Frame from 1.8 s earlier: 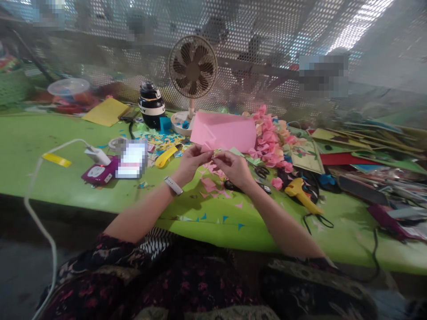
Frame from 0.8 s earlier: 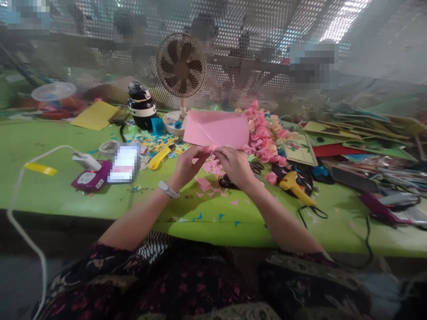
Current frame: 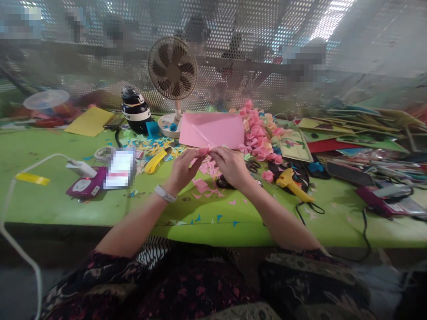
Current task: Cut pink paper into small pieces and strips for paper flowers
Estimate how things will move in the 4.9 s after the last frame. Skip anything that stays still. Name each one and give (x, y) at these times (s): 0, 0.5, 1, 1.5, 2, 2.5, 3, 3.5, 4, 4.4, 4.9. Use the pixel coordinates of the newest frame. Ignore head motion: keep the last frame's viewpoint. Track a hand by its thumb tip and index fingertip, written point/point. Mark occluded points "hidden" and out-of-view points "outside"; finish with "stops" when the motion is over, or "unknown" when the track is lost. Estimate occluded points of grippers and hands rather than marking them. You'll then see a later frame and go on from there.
small pink paper flower: (204, 152) (204, 152) (204, 151) (204, 151) (205, 154) (205, 156) (205, 159) (203, 164) (203, 164) (203, 170) (184, 167)
left hand: (204, 158)/(206, 156) (204, 159)/(206, 158) (203, 157)/(205, 157) (202, 158)/(204, 155) (201, 161)/(205, 157) (203, 162)/(204, 160) (203, 168)/(205, 166) (202, 175)/(207, 170) (200, 173)/(203, 169) (199, 177)/(202, 173) (179, 176)/(183, 172)
right hand: (210, 152)/(206, 156) (210, 153)/(207, 157) (211, 155)/(210, 151) (210, 158)/(205, 153) (209, 160)/(203, 157) (210, 160)/(204, 159) (210, 162)/(205, 162) (210, 166)/(204, 166) (207, 174)/(202, 170) (207, 178)/(201, 172) (270, 205)/(283, 197)

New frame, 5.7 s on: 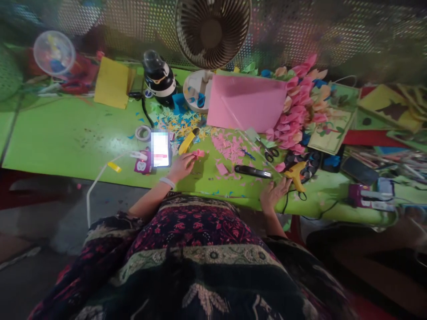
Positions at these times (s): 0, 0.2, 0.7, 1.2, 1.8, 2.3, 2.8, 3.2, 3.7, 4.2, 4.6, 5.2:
small pink paper flower: (199, 154) (200, 152) (200, 156) (201, 154) (201, 151) (215, 141) (209, 133) (203, 131) (234, 137) (272, 132) stops
left hand: (193, 161)/(197, 156) (194, 161)/(196, 155) (195, 164)/(199, 159) (199, 159)/(197, 154) (199, 154)/(200, 156) (199, 153)/(199, 152) (201, 158)/(200, 159) (202, 161)/(201, 161) (202, 162)/(201, 162) (203, 162)/(201, 162) (203, 161)/(201, 162) (210, 166)/(211, 165)
right hand: (271, 182)/(283, 176) (274, 185)/(286, 177) (211, 160)/(207, 153) (206, 159)/(203, 153) (206, 155)/(205, 158) (220, 148)/(218, 151) (212, 139)/(210, 142) (210, 137)/(206, 140) (236, 142)/(232, 144) (271, 139)/(267, 144) (223, 135)/(224, 131) (223, 167)/(225, 162)

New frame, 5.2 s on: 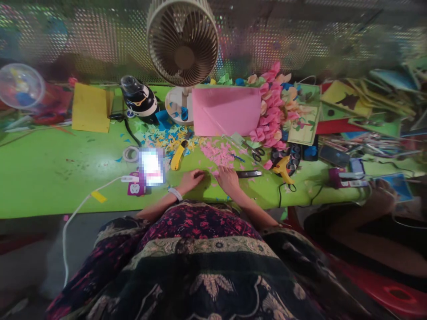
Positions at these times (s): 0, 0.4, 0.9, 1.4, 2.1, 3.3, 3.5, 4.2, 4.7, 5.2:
folded pink paper sheet: (223, 114) (223, 114) (222, 115) (213, 123) (197, 144) (210, 162) (210, 162) (208, 168) (212, 169) (205, 171)
black stapler: (247, 174) (247, 174) (242, 175) (256, 158) (259, 160) stops
left hand: (203, 176)/(204, 175) (192, 154)/(193, 146) (199, 129)/(195, 124) (197, 140)/(194, 143) (199, 168)/(196, 170) (193, 171)/(189, 177) (193, 167)/(189, 161) (209, 184)/(211, 170) (196, 173)/(188, 160) (187, 177)/(184, 169)
right hand: (216, 175)/(217, 170) (214, 173)/(213, 169) (238, 176)/(233, 166) (259, 163)/(262, 155) (222, 162)/(220, 150) (226, 168)/(230, 174) (226, 165)/(230, 170) (226, 167)/(226, 168) (230, 175)/(230, 175) (222, 173)/(221, 172)

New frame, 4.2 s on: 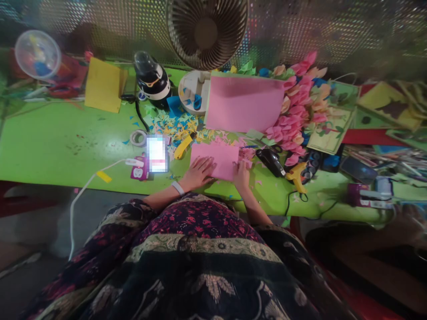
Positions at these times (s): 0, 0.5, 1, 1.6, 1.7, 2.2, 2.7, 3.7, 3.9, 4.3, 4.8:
left hand: (213, 179)/(217, 165) (201, 166)/(195, 151) (192, 168)/(190, 160) (191, 167)/(191, 161) (191, 167)/(191, 161) (191, 167)/(191, 161) (191, 167)/(191, 161) (191, 166)/(191, 161) (191, 166)/(190, 161) (198, 173)/(208, 167) (204, 180)/(209, 170)
right hand: (233, 163)/(234, 165) (237, 173)/(236, 173) (228, 169)/(228, 168) (229, 169)/(230, 169) (229, 169)/(230, 169) (231, 170)/(230, 171) (232, 171)/(230, 174) (230, 173)/(228, 172) (230, 173)/(228, 172) (230, 173)/(229, 172) (210, 173)/(209, 158)

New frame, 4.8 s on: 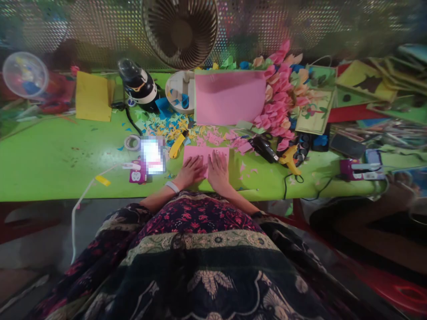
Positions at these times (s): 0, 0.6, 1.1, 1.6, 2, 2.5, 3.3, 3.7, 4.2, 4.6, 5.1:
folded pink paper sheet: (206, 162) (206, 162) (202, 147) (202, 153) (204, 154) (206, 154) (202, 152) (202, 152) (201, 153) (198, 151) (196, 149)
yellow utility knife: (177, 145) (177, 145) (177, 145) (177, 145) (177, 145) (176, 139) (208, 157) (209, 158) (226, 157) (238, 158) (239, 173)
left hand: (202, 176)/(206, 166) (202, 176)/(205, 162) (197, 162)/(197, 146) (200, 169)/(200, 153) (191, 168)/(194, 156) (192, 165)/(197, 160) (196, 155)/(195, 142) (182, 128)/(178, 119) (192, 155)/(196, 145) (198, 165)/(199, 152) (196, 163)/(196, 150)
right hand: (207, 168)/(204, 154) (201, 169)/(207, 156) (198, 157)/(200, 143) (201, 165)/(203, 151) (216, 166)/(215, 155) (184, 146)/(177, 140) (215, 166)/(206, 159) (215, 168)/(206, 162) (226, 170)/(224, 155) (232, 170)/(241, 168) (240, 168)/(239, 171)

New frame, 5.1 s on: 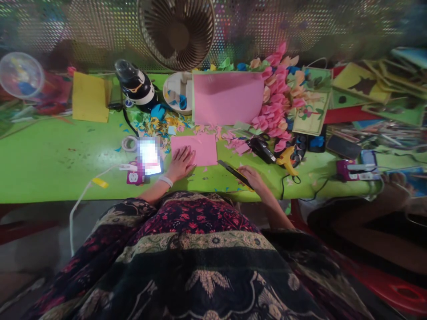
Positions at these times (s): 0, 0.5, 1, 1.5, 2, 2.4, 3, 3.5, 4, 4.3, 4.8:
folded pink paper sheet: (194, 150) (194, 150) (195, 151) (196, 150) (195, 150) (196, 151) (201, 150) (204, 150) stops
yellow utility knife: (236, 174) (235, 172) (234, 166) (232, 165) (231, 167) (228, 170) (225, 168) (228, 169) (224, 170) (220, 170) (215, 169)
left hand: (194, 165)/(194, 151) (195, 166)/(195, 151) (195, 165)/(196, 153) (199, 164)/(200, 153) (199, 164)/(201, 153) (199, 164)/(201, 153) (205, 164)/(207, 153) (193, 159)/(201, 153) (196, 159)/(201, 154) (194, 159)/(201, 153) (187, 164)/(201, 154)
right hand: (238, 169)/(237, 172) (233, 171)/(236, 174) (230, 169)/(232, 165) (227, 167)/(228, 163) (226, 169)/(228, 165) (224, 171)/(225, 168) (222, 169)/(223, 167) (224, 169)/(224, 167) (220, 170)/(219, 166) (216, 170)/(215, 166) (213, 170)/(212, 166)

